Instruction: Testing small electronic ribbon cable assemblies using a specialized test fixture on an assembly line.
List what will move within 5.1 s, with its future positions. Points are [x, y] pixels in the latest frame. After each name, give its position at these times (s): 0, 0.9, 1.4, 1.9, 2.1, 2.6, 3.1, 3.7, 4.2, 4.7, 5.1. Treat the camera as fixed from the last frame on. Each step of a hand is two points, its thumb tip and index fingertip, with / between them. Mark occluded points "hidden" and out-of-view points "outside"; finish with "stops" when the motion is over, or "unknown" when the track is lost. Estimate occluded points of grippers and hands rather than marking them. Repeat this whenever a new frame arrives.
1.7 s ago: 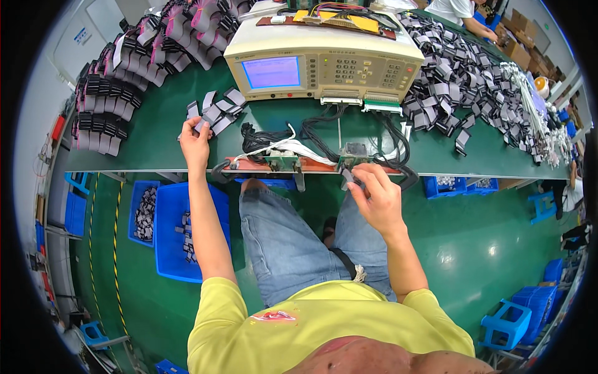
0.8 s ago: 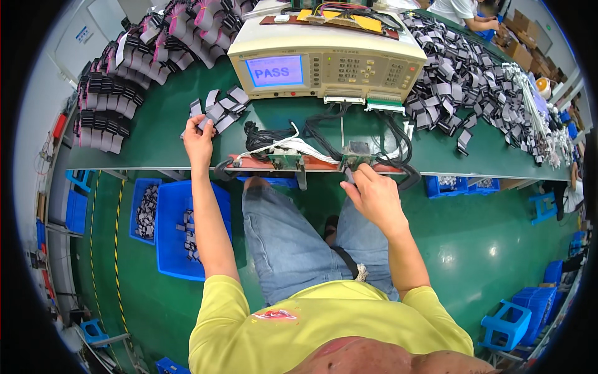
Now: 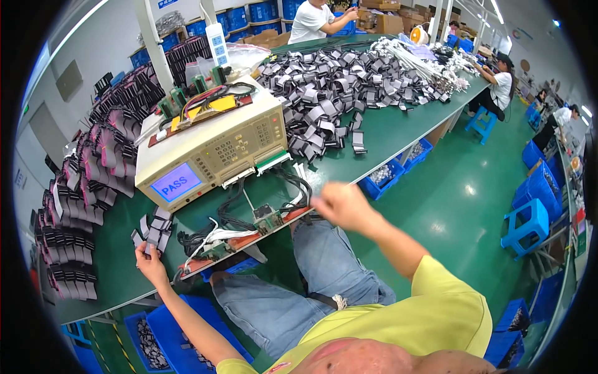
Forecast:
grey ribbon cable with black connectors: [149, 248] [269, 286] [283, 286] [273, 230] [267, 233] [264, 233] [266, 232] [267, 231] [269, 238] [264, 229] [257, 229]
left hand: [150, 244]/[146, 241] [266, 291]/[257, 284] [275, 294]/[268, 285] [264, 243]/[255, 238] [257, 245]/[248, 238] [255, 246]/[245, 238] [260, 244]/[249, 236] [260, 244]/[249, 237] [274, 240]/[266, 234] [270, 234]/[263, 231] [261, 233]/[253, 230]
right hand: [312, 201]/[329, 202] [278, 289]/[272, 281] [297, 286]/[291, 281] [290, 223]/[292, 216] [285, 225]/[289, 216] [281, 225]/[285, 218] [285, 224]/[290, 218] [284, 220]/[291, 216] [272, 244]/[275, 237] [267, 231]/[274, 227] [263, 231]/[272, 224]

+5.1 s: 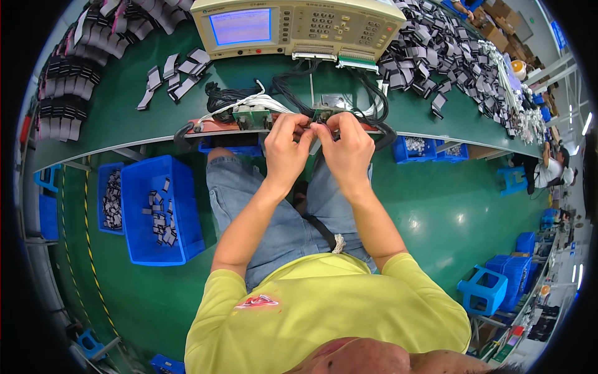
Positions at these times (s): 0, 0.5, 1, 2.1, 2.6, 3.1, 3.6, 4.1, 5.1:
grey ribbon cable with black connectors: [313, 122] [334, 136] [334, 136] [325, 137] [325, 138] [326, 135] [457, 43] hidden hidden
grey ribbon cable with black connectors: [184, 88] [184, 88] [175, 95] [183, 94] [181, 96] [184, 94] [187, 87] [303, 171] [325, 134]
left hand: [312, 129]/[305, 122] [187, 91]/[179, 85] [165, 86]/[163, 88] [176, 87]/[170, 102] [178, 86]/[171, 101] [177, 87]/[171, 101] [177, 86]/[170, 98] [285, 174]/[279, 172] [304, 144]/[299, 129]
right hand: [316, 128]/[331, 127] [347, 153]/[356, 144] [303, 164]/[311, 153] [320, 145]/[332, 142] [321, 145]/[336, 144] [322, 148]/[336, 153] [437, 46]/[455, 42] [326, 180]/[325, 156] [343, 139]/[352, 129]

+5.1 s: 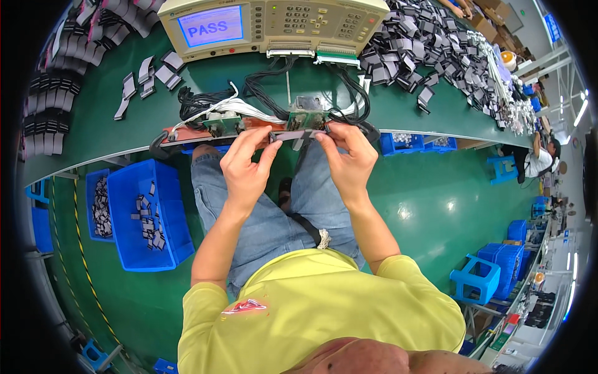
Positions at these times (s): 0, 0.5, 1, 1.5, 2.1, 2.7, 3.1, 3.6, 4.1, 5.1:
grey ribbon cable with black connectors: [297, 135] [297, 130] [294, 131] [294, 131] [293, 147] [293, 128] [287, 125] [304, 139] [302, 137] [300, 136]
grey ribbon cable with black connectors: [167, 77] [167, 77] [167, 77] [167, 77] [167, 77] [167, 77] [167, 77] [167, 77] [167, 80] [164, 93]
left hand: [277, 144]/[271, 129] [275, 140]/[267, 126] [275, 141]/[267, 126] [275, 141]/[267, 127] [290, 153]/[286, 140] [291, 136]/[286, 130] [286, 132]/[282, 127] [170, 91]/[160, 81] [179, 84]/[170, 74] [156, 78]/[152, 73]
right hand: [319, 136]/[328, 126] [318, 132]/[329, 126] [317, 132]/[329, 126] [316, 130]/[330, 125] [289, 157]/[297, 144] [295, 129]/[305, 130] [290, 126]/[307, 128] [314, 144]/[323, 137] [313, 142]/[317, 134] [295, 147]/[309, 142]

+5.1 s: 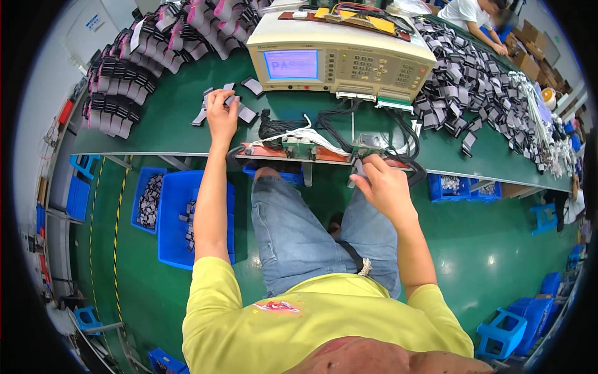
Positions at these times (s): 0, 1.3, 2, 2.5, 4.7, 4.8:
grey ribbon cable with black connectors: [359, 168] [463, 82] hidden hidden hidden hidden
grey ribbon cable with black connectors: [244, 112] [236, 105] [346, 198] [357, 182] [354, 163] [353, 163]
left hand: [236, 98]/[233, 93] [224, 97]/[219, 86] [321, 198]/[307, 170] [331, 183]/[326, 175] [351, 171]/[351, 157] [349, 170]/[347, 159]
right hand: [353, 178]/[366, 174] [447, 91]/[463, 83] [354, 208]/[354, 200] [366, 195]/[374, 189] [353, 171]/[358, 169] [355, 167]/[360, 167]

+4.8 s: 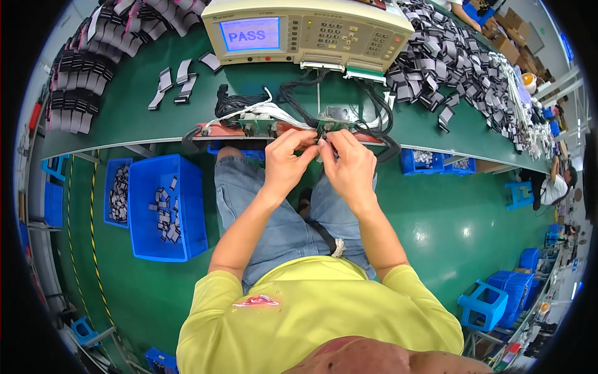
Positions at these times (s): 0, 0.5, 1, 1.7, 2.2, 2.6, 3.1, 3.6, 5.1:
grey ribbon cable with black connectors: [320, 138] [322, 141] [326, 135] [333, 145] [335, 143] [330, 141] [330, 139] [439, 69] hidden
grey ribbon cable with black connectors: [211, 62] [211, 62] [211, 62] [222, 63] [161, 61] [166, 79] [169, 79] [165, 84] [324, 158]
left hand: [317, 146]/[314, 134] [318, 145]/[317, 133] [321, 139]/[317, 133] [208, 70]/[224, 56] [174, 60]/[162, 64] [176, 86]/[167, 87] [175, 84]/[167, 86] [171, 85]/[163, 87] [305, 161]/[303, 148]
right hand: [323, 143]/[329, 143] [324, 141]/[330, 144] [326, 136]/[337, 137] [327, 156]/[334, 140] [334, 151]/[342, 137] [325, 150]/[338, 148] [326, 147]/[340, 154] [429, 78]/[441, 85] [341, 160]/[345, 146]

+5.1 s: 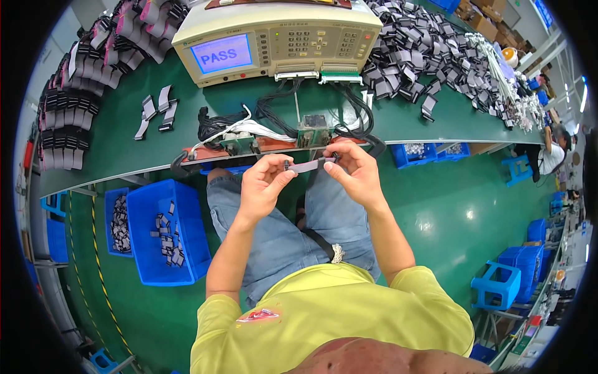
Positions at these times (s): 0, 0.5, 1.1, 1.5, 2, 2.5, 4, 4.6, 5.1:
grey ribbon cable with black connectors: [309, 165] [306, 149] [302, 147] [306, 156] [304, 144] [302, 142] [311, 152] stops
grey ribbon cable with black connectors: [169, 115] [169, 115] [169, 115] [169, 115] [169, 115] [169, 115] [168, 112] [170, 109] [235, 170]
grey ribbon cable with black connectors: [164, 98] [164, 98] [164, 98] [164, 98] [164, 98] [164, 98] [176, 109] [156, 120] [156, 120]
left hand: [290, 172]/[287, 160] [290, 157]/[284, 145] [291, 159]/[286, 145] [302, 163]/[298, 151] [304, 152]/[298, 148] [301, 150]/[294, 148] [166, 109]/[167, 105] [173, 111]/[170, 108] [220, 175]/[216, 171]
right hand: [326, 165]/[328, 151] [328, 148]/[335, 139] [326, 142]/[338, 135] [303, 165]/[313, 156] [306, 146]/[315, 145] [303, 144]/[313, 146] [310, 161]/[319, 156] [312, 159]/[323, 159] [314, 163]/[317, 151]

